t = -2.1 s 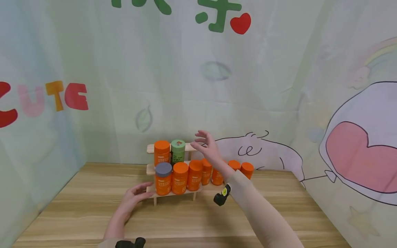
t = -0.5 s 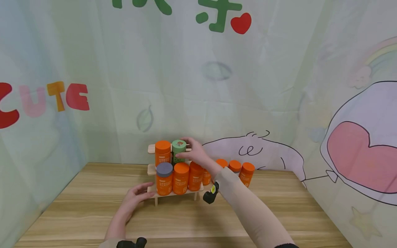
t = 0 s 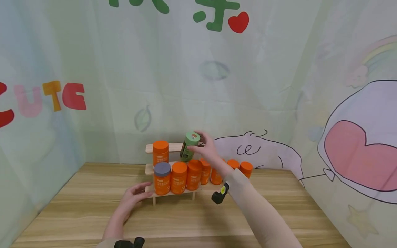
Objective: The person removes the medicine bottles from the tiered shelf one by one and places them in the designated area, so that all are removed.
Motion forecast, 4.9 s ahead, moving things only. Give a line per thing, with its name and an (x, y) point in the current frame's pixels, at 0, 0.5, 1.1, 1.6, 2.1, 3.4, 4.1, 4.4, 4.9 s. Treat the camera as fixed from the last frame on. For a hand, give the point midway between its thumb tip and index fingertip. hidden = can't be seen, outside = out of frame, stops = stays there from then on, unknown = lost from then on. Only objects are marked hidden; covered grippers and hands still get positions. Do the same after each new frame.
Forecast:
small green bottle: (189, 146) (208, 146) (216, 160) (213, 173) (209, 181) (211, 182) (204, 185) stops
right hand: (184, 139) (202, 138) (210, 152) (206, 164) (202, 173) (201, 174) (206, 166) (203, 154) (176, 141)

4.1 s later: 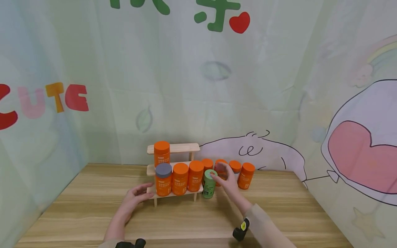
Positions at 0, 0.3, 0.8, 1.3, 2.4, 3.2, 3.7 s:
orange bottle with orange cap: (162, 153) (162, 153) (162, 153) (162, 153) (163, 153) (175, 143) (203, 139)
right hand: (207, 167) (204, 155) (177, 142) (159, 142) (155, 150) (168, 136) (195, 132)

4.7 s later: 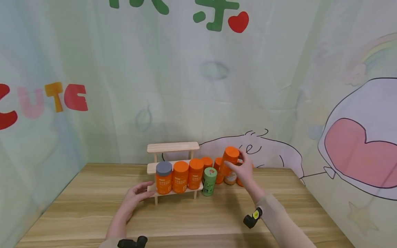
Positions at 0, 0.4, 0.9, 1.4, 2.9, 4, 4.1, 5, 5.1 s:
orange bottle with orange cap: (229, 161) (228, 171) (223, 180) stops
right hand: (221, 154) (220, 165) (216, 173) (215, 175) (217, 163) (190, 165) stops

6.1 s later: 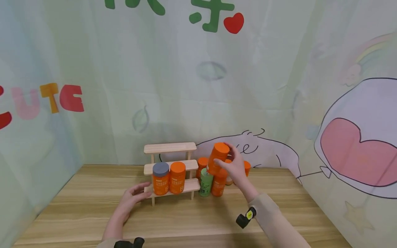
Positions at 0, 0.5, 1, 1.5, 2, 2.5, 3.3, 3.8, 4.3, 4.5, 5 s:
orange bottle with orange cap: (218, 158) (237, 162) (239, 170) (234, 178) (232, 182) stops
right hand: (212, 150) (229, 154) (232, 160) (227, 170) (225, 173) (225, 175) (227, 163) (206, 156) (183, 160) (176, 164) (170, 171)

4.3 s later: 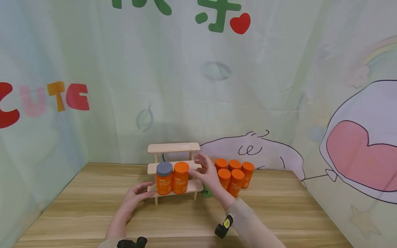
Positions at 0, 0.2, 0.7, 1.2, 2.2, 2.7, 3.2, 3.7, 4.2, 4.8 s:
orange bottle with orange cap: (181, 178) (181, 178) (181, 178) (181, 178) (213, 159) (238, 155) (254, 161) (252, 174) (249, 183) (248, 185)
right hand: (186, 160) (180, 164) (173, 171) (174, 171) (205, 152) (229, 149) (246, 155) (244, 167) (241, 176) (240, 179)

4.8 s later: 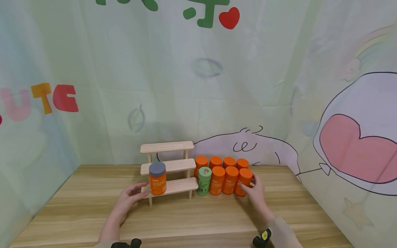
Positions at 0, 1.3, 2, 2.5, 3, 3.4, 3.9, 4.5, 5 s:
orange bottle with grey-blue cap: (158, 178) (158, 178) (158, 178) (158, 178) (158, 178) (158, 179) (159, 178) (160, 179) (172, 181)
right hand: (235, 176) (230, 155) (189, 149) (165, 156) (153, 166) (150, 169) (150, 170) (151, 170) (164, 171)

